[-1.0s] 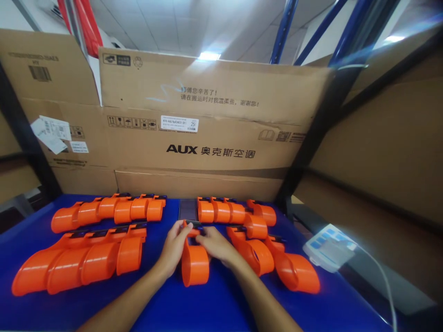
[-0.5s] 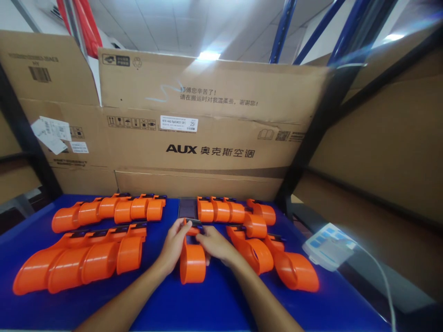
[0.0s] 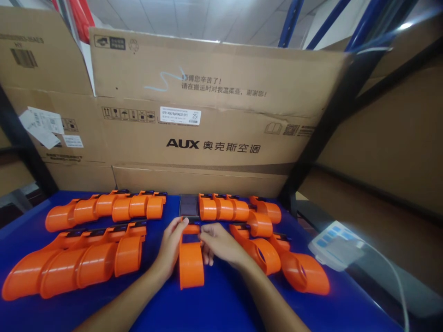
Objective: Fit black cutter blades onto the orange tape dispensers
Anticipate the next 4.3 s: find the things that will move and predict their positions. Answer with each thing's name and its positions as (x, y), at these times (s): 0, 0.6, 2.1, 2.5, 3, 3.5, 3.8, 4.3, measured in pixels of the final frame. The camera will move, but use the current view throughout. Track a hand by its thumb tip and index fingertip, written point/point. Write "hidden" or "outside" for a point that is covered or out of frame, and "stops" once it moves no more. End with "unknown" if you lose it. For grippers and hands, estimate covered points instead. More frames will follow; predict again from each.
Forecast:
orange tape dispenser: (191, 259) (193, 262) (181, 244) (184, 248) (187, 253) (189, 262) (192, 266) (192, 267)
translucent blue plastic sheet: hidden hidden (199, 288) (194, 311) stops
black cutter holder: hidden hidden (185, 208) (186, 210) (184, 211) (187, 218) stops
left hand: (188, 217)/(189, 220) (191, 220)/(192, 220) (178, 208)/(178, 218) (180, 209)/(180, 219) (183, 212)/(182, 213) (191, 218)/(189, 218) (195, 221)/(192, 220) (195, 221)/(192, 220)
right hand: (197, 236)/(198, 240) (200, 234)/(202, 244) (199, 254)/(198, 249) (204, 263)/(198, 265) (202, 230)/(198, 231) (197, 228)/(196, 215) (199, 230)/(196, 220) (199, 230)/(194, 221)

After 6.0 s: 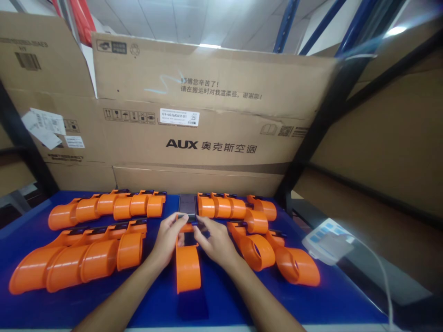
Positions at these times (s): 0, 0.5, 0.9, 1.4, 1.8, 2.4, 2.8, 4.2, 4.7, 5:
orange tape dispenser: (188, 261) (180, 259) (183, 257) (187, 257) (183, 246) (186, 251) (189, 268) (178, 249) (183, 246) (181, 245)
black cutter holder: (190, 219) (187, 218) (186, 216) (188, 218) (197, 214) (194, 228) hidden (195, 230) stops
silver metal cutter blade: hidden hidden hidden hidden hidden (180, 211) (193, 219) (205, 215) hidden hidden
left hand: (188, 214)/(189, 218) (185, 212)/(186, 219) (184, 212)/(184, 217) (187, 213)/(186, 217) (178, 207)/(180, 209) (181, 210)/(182, 212) (196, 220)/(193, 221) (176, 208)/(174, 214) (175, 207)/(170, 211) (171, 205)/(169, 205)
right hand: (196, 227)/(193, 217) (204, 217)/(198, 218) (205, 226)/(206, 231) (200, 220)/(197, 212) (201, 218)/(199, 214) (201, 223)/(199, 224) (196, 220)/(194, 220) (206, 215)/(204, 217) (193, 232)/(187, 226) (185, 267)/(178, 229)

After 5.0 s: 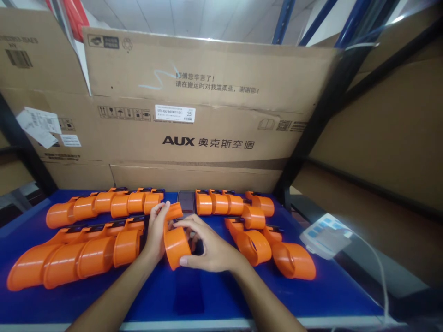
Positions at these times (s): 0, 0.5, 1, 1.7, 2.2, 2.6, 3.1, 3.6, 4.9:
orange tape dispenser: (176, 241) (185, 223) (171, 197) hidden hidden (169, 200) stops
orange tape dispenser: (204, 203) (204, 203) (204, 203) (204, 203) (204, 203) (204, 203) (207, 205) (204, 191) (191, 237)
left hand: (168, 202)/(166, 203) (186, 244)/(189, 210) (170, 211)/(176, 191) (184, 219)/(189, 194) (183, 218)/(190, 193) (201, 219)/(208, 193) (204, 215)/(213, 193) (204, 202)/(211, 181) (192, 201)/(193, 197)
right hand: (181, 263)/(175, 226) (188, 233)/(186, 205) (211, 213)/(189, 213) (214, 212)/(189, 218) (212, 212)/(190, 217) (244, 214)/(216, 218) (241, 213)/(215, 217) (242, 213)/(217, 216) (198, 211)/(198, 216)

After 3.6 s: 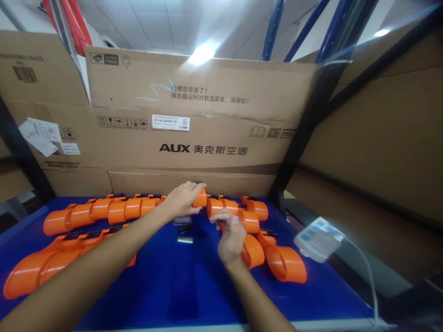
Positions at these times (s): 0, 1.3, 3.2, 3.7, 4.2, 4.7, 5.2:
orange tape dispenser: (199, 196) (184, 241) (175, 251) (165, 245) (169, 244) stops
black cutter holder: hidden (190, 203) (189, 207) (178, 201) (181, 201) (182, 201) (185, 203)
left hand: (200, 207)/(206, 186) (188, 206)/(188, 202) (181, 209)/(185, 211) (169, 201)/(180, 214) (173, 202)/(178, 217) (175, 204)/(177, 217) (178, 205)/(179, 213)
right hand: (235, 217)/(211, 221) (194, 216)/(193, 220) (194, 224)/(198, 230) (201, 226)/(195, 230) (204, 238)/(205, 243) (200, 245)/(202, 250) (188, 257)/(186, 258)

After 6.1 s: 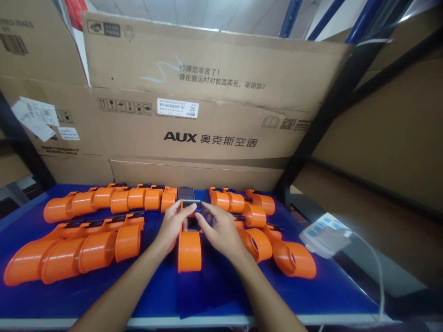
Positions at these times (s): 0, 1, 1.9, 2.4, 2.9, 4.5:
orange tape dispenser: (189, 244) (195, 244) (190, 248) (183, 242) (187, 243) (178, 235)
black cutter holder: (191, 205) (190, 205) (192, 207) (184, 200) (186, 202) (196, 221)
left hand: (196, 204)/(194, 205) (197, 204)/(194, 206) (194, 203)/(194, 208) (186, 197)/(184, 204) (191, 200)/(189, 204) (169, 187)/(180, 201)
right hand: (198, 213)/(198, 201) (203, 220)/(198, 200) (203, 213)/(197, 206) (201, 219)/(202, 223) (203, 215)/(198, 212) (193, 220)/(189, 218)

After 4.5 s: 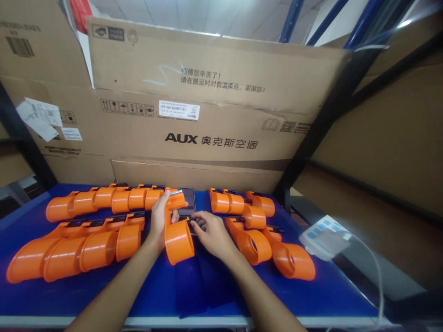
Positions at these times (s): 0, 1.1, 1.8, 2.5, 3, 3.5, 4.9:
orange tape dispenser: (178, 235) (183, 241) (189, 251) (178, 240) (171, 233) (177, 220) (202, 200)
silver metal cutter blade: (176, 192) (185, 196) (196, 207) (211, 200) hidden hidden (186, 232)
left hand: (169, 188)/(181, 202) (182, 194)/(182, 206) (195, 206)/(192, 207) unknown
right hand: (193, 221)/(189, 219) (192, 213)/(191, 215) (196, 209)/(195, 209) (212, 200)/(211, 201) (184, 231)/(182, 235) (187, 235)/(187, 207) (221, 206)/(221, 187)

